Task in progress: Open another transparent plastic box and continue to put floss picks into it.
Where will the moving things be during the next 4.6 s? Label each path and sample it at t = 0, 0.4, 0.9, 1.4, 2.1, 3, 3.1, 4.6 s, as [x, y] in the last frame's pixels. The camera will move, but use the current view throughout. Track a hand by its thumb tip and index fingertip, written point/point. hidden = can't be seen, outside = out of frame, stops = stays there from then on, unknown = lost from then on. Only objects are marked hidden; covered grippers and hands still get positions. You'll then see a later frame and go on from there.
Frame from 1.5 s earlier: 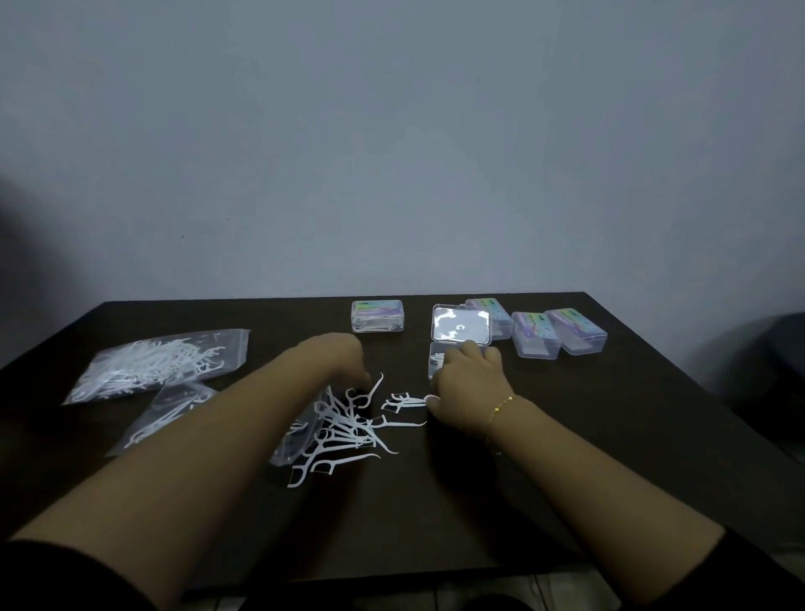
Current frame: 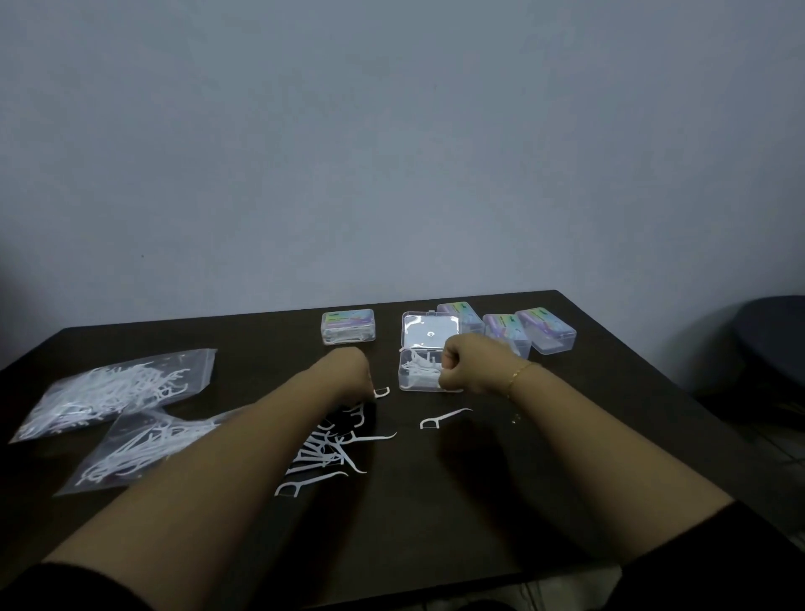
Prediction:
small bunch of white floss picks: [371, 397] [362, 400] [371, 378] [443, 338] [425, 369] hidden hidden hidden
white floss pick: [444, 417] [444, 417] [444, 417] [444, 417] [439, 419] [429, 357] [414, 364] hidden
small bunch of white floss picks: [321, 447] [321, 447] [321, 447] [321, 447] [321, 447] [321, 447] [321, 447] [374, 419]
left hand: [373, 395]/[365, 391] [364, 404]/[353, 398] [375, 389]/[381, 383] [440, 350]/[447, 343] [408, 368]/[414, 362] [343, 421]/[351, 412] [341, 423]/[347, 415] [385, 409]/[383, 407]
right hand: [439, 374]/[445, 373] [446, 360]/[450, 349] [426, 349]/[429, 351] [451, 346]/[448, 352] [446, 407]/[446, 409] [435, 354]/[442, 346] [419, 356]/[424, 355] [413, 417]/[416, 419]

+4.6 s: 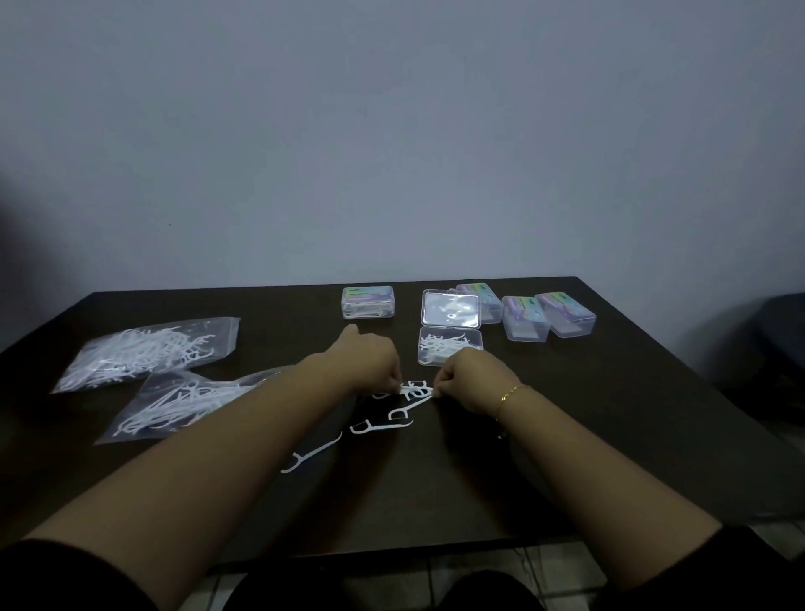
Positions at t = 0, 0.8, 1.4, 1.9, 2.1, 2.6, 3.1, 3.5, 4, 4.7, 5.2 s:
small bunch of white floss picks: [392, 391] [391, 394] [392, 358] [395, 334] [410, 327] [460, 333] [446, 343] hidden hidden hidden hidden
small bunch of white floss picks: [424, 392] [447, 396] [459, 353] [446, 336] [454, 329] [475, 336] [461, 346] hidden hidden hidden hidden
few white floss picks: hidden hidden [324, 440] [324, 440] [324, 440] [324, 440] [324, 440] [324, 440] [324, 440] [318, 434] [341, 414]
few white floss picks: hidden hidden [405, 403] [405, 403] [405, 403] [405, 403] [405, 403] [405, 403] [405, 403] [398, 401] [383, 410]
left hand: [404, 381]/[401, 380] [387, 390]/[377, 384] [386, 369]/[386, 362] [389, 339]/[389, 344] [404, 330]/[403, 333] [456, 332]/[455, 322] [434, 336]/[436, 332] [433, 340]/[446, 342] [421, 344]/[429, 340] [320, 444]/[320, 411] [345, 404]/[338, 405]
right hand: [431, 390]/[433, 393] [451, 407]/[463, 399] [468, 356]/[463, 357] [458, 331]/[454, 321] [469, 317]/[465, 324] [483, 326]/[476, 329] [470, 331]/[462, 332] [469, 339]/[459, 330] [453, 344]/[442, 336] [405, 406]/[408, 407] [375, 433]/[380, 414]

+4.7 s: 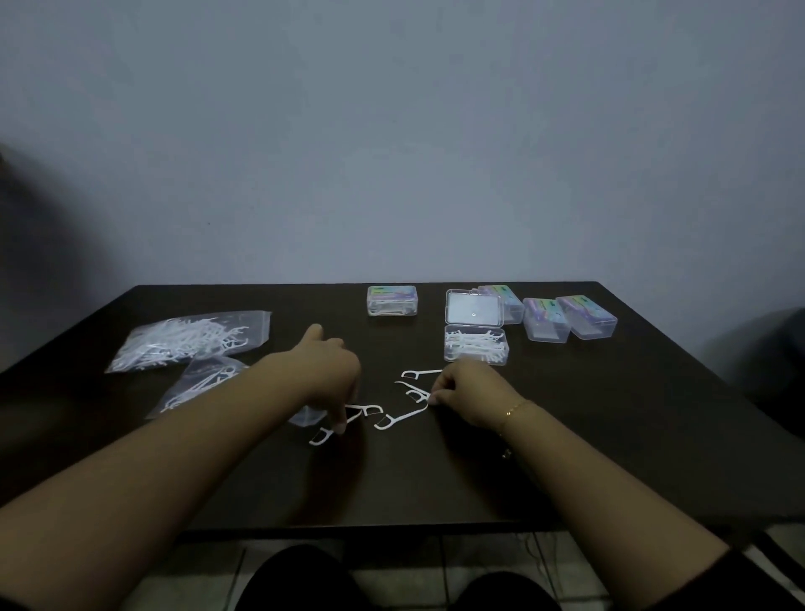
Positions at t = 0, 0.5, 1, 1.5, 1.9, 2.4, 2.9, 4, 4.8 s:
few white floss picks: [345, 421] [367, 404] [362, 402] [362, 403] [368, 408] [388, 422] [390, 421] [394, 399] [391, 402]
few white floss picks: [421, 393] [407, 401] [417, 395] [437, 390] [431, 395] [427, 394] [424, 383] [455, 385] [435, 393]
left hand: [349, 429]/[348, 399] [372, 393]/[364, 394] [367, 395]/[359, 385] [365, 399]/[352, 390] [375, 406]/[359, 400] [402, 416]/[385, 406] [392, 417]/[376, 405] [392, 403]/[397, 395] [383, 386]/[381, 384]
right hand: [429, 398]/[431, 399] [400, 421]/[405, 405] [426, 388]/[426, 392] [454, 383]/[457, 386] [442, 383]/[445, 393] [435, 388]/[437, 383] [439, 379]/[439, 373] [466, 385]/[469, 384] [441, 393]/[441, 390]

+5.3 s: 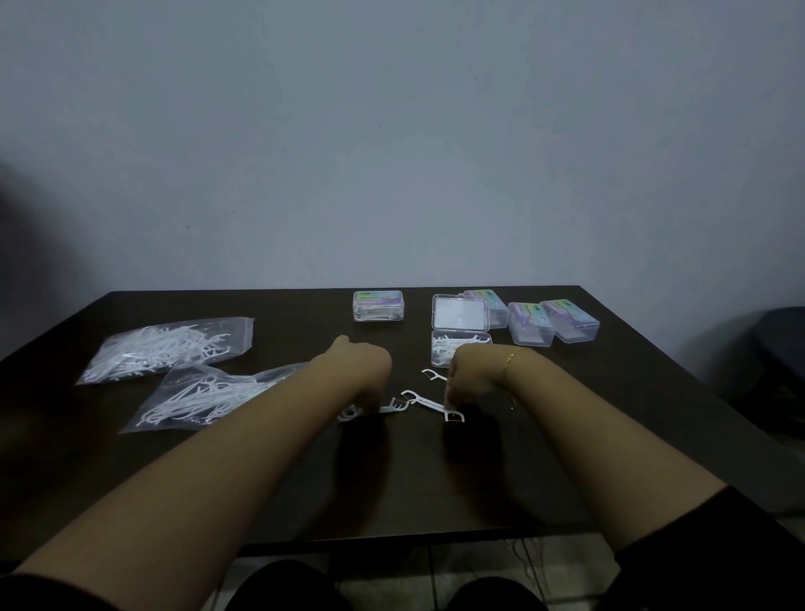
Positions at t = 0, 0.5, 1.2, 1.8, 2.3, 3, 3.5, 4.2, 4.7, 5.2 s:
clear zip bag: [211, 397] [211, 397] [211, 397] [211, 397] [211, 397] [211, 397] [211, 397] [211, 397] [211, 397] [257, 399]
few white floss picks: [375, 409] [377, 410] [376, 411] [390, 347] [437, 319] hidden hidden hidden hidden hidden
few white floss picks: [434, 406] [442, 409] [446, 388] [462, 333] [475, 332] hidden hidden hidden hidden hidden
heap of white floss picks: hidden hidden hidden hidden hidden [235, 402] [235, 402] [235, 402] [235, 402] [266, 401]
left hand: [367, 397]/[367, 392] [368, 399]/[368, 392] [374, 403]/[372, 389] [384, 353]/[390, 351] [432, 318]/[434, 318] [455, 322]/[456, 309] [437, 338]/[432, 326] [450, 344]/[449, 315] [410, 361]/[417, 316] [250, 427]/[263, 340]
right hand: [440, 398]/[451, 392] [434, 402]/[447, 389] [441, 387]/[456, 375] [460, 329]/[469, 333] [476, 318]/[476, 316] [484, 328]/[478, 330] [477, 339]/[476, 332] [478, 330]/[471, 319] [423, 356]/[410, 345] [298, 413]/[311, 390]

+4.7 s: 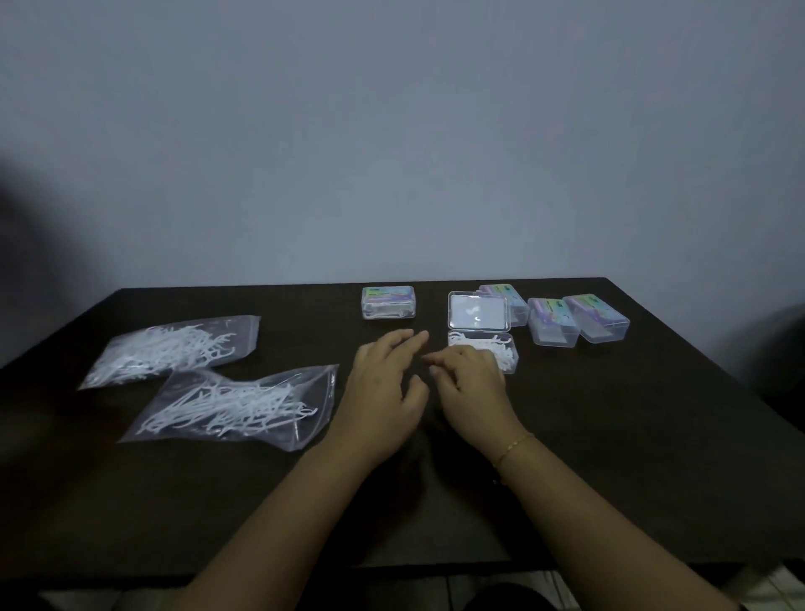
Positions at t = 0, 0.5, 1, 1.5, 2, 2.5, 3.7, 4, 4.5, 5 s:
clear zip bag: [237, 407] [267, 408] [309, 414] [316, 412] [332, 384] [322, 378] [315, 375] [317, 377] [313, 375] [308, 367]
heap of white floss picks: [233, 408] [267, 409] [313, 412] [318, 412] [350, 396] [343, 392] [363, 401] [354, 398] [370, 406] [388, 410]
left hand: [418, 369]/[426, 320] [248, 439]/[262, 345] [306, 455]/[312, 357] [298, 435]/[306, 371] [318, 383]/[324, 332] [310, 377]/[310, 332] [302, 373]/[296, 333] [310, 375]/[303, 338] [302, 372]/[297, 335] [295, 366]/[288, 330]
right hand: [432, 362]/[418, 349] [298, 425]/[314, 397] [371, 441]/[373, 397] [368, 437]/[368, 395] [366, 434]/[380, 384] [373, 417]/[383, 375] [392, 407]/[383, 399] [363, 415]/[370, 397] [381, 405]/[374, 389] [399, 410]/[391, 404]

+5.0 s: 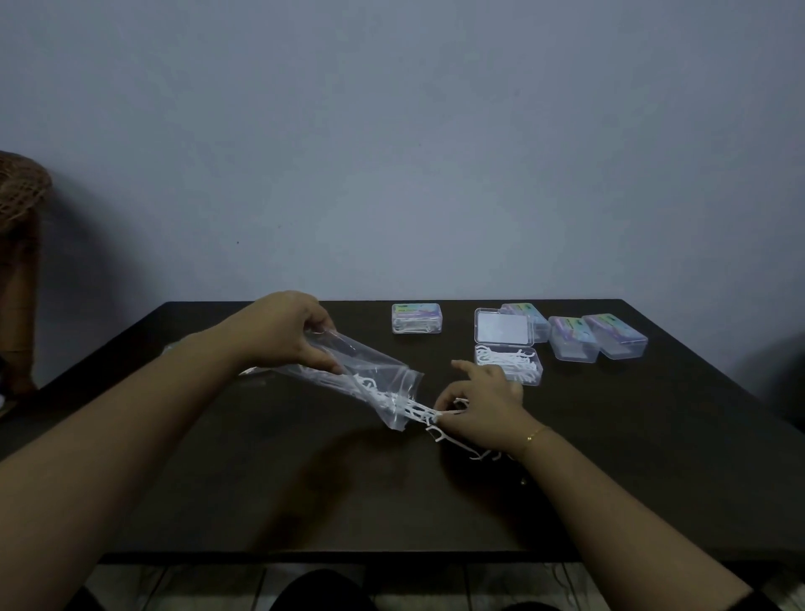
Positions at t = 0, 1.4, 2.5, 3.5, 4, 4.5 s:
clear zip bag: [352, 372] [351, 371] [360, 368] [378, 368] [383, 365] [365, 364]
heap of white floss picks: [425, 413] [453, 429] [498, 434] stops
left hand: [346, 368]/[338, 337] [341, 365]/[337, 336] [347, 360]/[343, 333] [369, 363]/[367, 326] [367, 352]/[361, 326] [349, 350]/[343, 326]
right hand: [435, 413]/[428, 408] [429, 413]/[429, 407] [404, 404]/[407, 391] [414, 412]/[415, 385] [409, 397]/[412, 388] [438, 405]/[435, 404]

